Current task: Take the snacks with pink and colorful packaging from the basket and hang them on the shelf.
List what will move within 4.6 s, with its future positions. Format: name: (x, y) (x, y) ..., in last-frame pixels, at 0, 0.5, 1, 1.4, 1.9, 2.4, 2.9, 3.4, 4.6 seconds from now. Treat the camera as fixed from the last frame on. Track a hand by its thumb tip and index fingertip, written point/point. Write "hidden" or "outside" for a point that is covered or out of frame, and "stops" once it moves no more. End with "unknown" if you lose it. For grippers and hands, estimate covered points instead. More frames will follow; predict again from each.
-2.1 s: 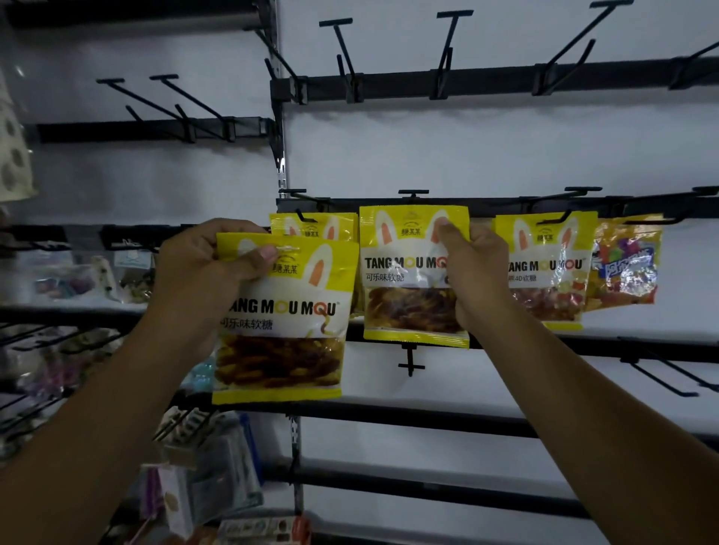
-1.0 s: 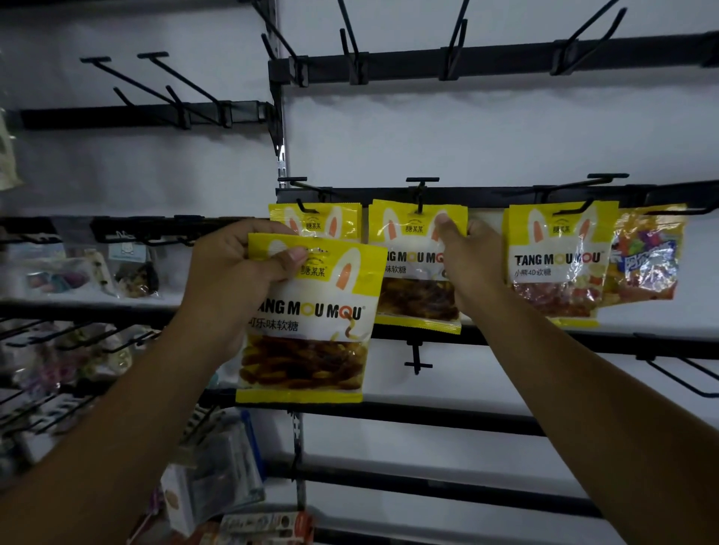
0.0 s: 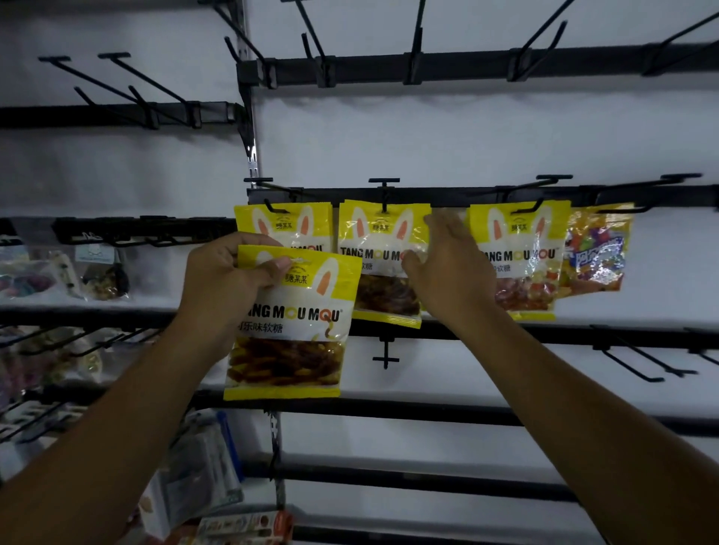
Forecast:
yellow cola gummy bag: (292, 321) (349, 285) (381, 261) (378, 266) (379, 265) (381, 263) (381, 259) (381, 259) hidden
left hand: (289, 257)/(282, 248) (345, 225)/(341, 215) (374, 190)/(376, 191) (371, 201)/(377, 202) (377, 200)/(368, 207) (364, 229)/(343, 200) (402, 373)/(398, 341) (429, 539)/(419, 489) outside
right hand: (408, 250)/(427, 217) (384, 269)/(409, 250) (378, 303)/(397, 283) (387, 312)/(398, 288) (406, 342)/(421, 326) (418, 347)/(433, 337) (425, 391)/(433, 361) (453, 525)/(458, 487) outside

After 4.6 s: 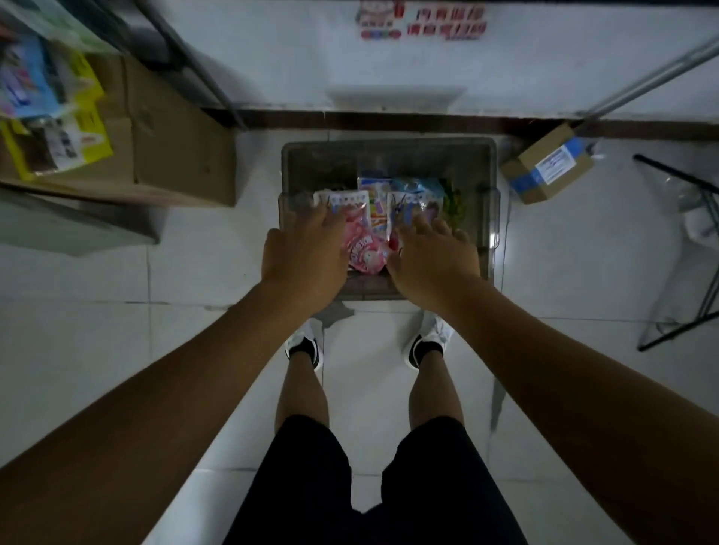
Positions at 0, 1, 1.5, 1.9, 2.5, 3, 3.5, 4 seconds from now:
pink peach gummy pouch: (362, 245) (362, 245) (346, 234) (342, 232) (359, 238) (378, 236) (403, 216) (408, 219)
left hand: (345, 246)/(338, 208) (342, 266)/(342, 255) (342, 259)/(344, 252) (336, 256)/(336, 251) (337, 257)/(337, 251) (346, 244)/(348, 233) (348, 255)/(359, 251) (371, 251)/(363, 258)
right hand: (386, 252)/(401, 221) (368, 258)/(372, 246) (357, 242)/(361, 220) (351, 245)/(348, 231) (366, 257)/(356, 240) (373, 244)/(370, 242) (414, 210)/(411, 209) (424, 212)/(424, 207)

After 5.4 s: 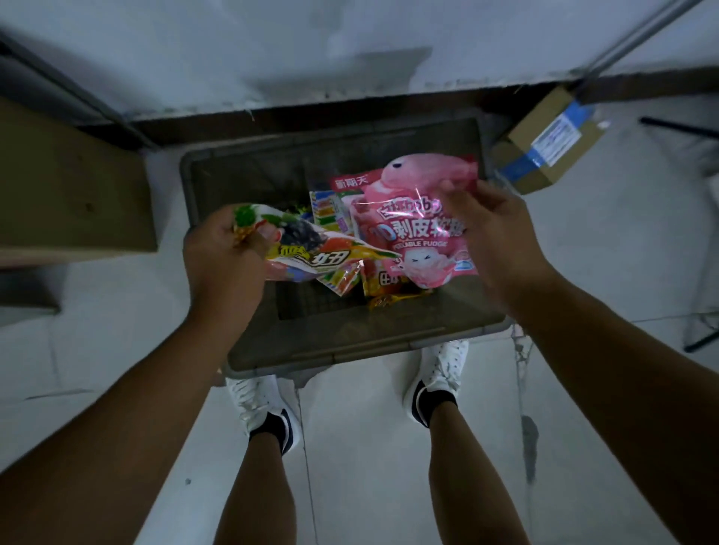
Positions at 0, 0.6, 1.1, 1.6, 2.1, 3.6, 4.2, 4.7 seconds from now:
pink peach gummy pouch: (413, 222) (533, 12) hidden hidden hidden hidden hidden hidden
colorful fruit candy pouch: (309, 247) outside hidden hidden hidden hidden hidden hidden

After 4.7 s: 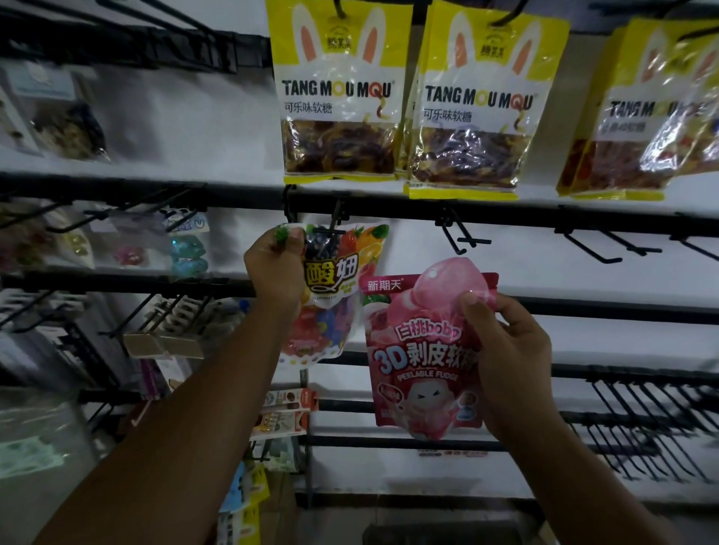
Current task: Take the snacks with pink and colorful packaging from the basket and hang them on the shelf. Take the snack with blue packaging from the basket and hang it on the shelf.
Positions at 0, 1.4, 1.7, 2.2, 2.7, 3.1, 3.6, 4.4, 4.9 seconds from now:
pink peach gummy pouch: (429, 348) (452, 319) (451, 315) (442, 302) (438, 281) (435, 279) (435, 279) hidden hidden
left hand: (296, 231)/(302, 232) (342, 300)/(333, 278) (361, 312)/(356, 289) (374, 305)/(370, 281) (375, 312)/(374, 288) (387, 326)/(380, 301) (429, 364)/(421, 335) (490, 505)/(477, 476) outside
right hand: (469, 297)/(461, 301) (499, 268)/(491, 280) (498, 262)/(490, 276) (484, 255)/(477, 266) (479, 240)/(467, 262) (473, 278)/(485, 274) (469, 356)/(473, 333) (516, 517)/(513, 488) outside

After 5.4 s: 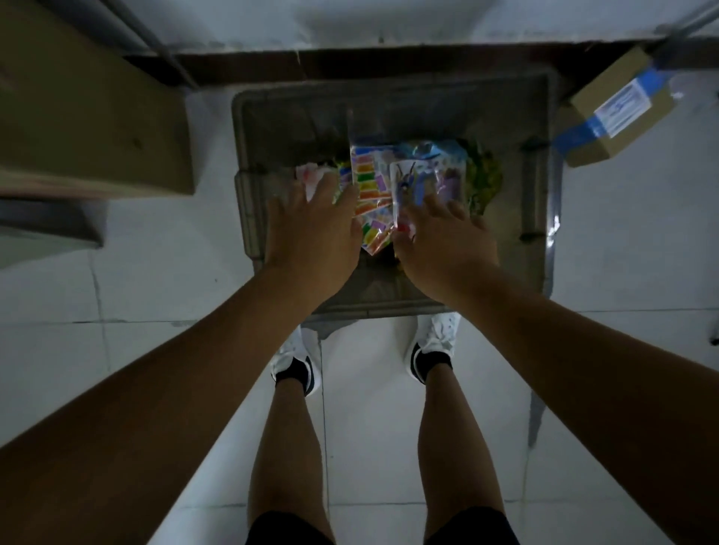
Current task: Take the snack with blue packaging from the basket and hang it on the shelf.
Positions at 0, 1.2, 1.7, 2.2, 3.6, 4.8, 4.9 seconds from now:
colorful fruit candy pouch: (429, 202) (429, 202) (413, 188) (397, 172) (372, 193) hidden hidden
left hand: (357, 218)/(352, 181) (393, 222)/(401, 209) unknown
right hand: (398, 226)/(406, 198) (429, 214)/(433, 202) (457, 179)/(458, 170) (455, 170)/(458, 162) (444, 155)/(444, 140) unknown

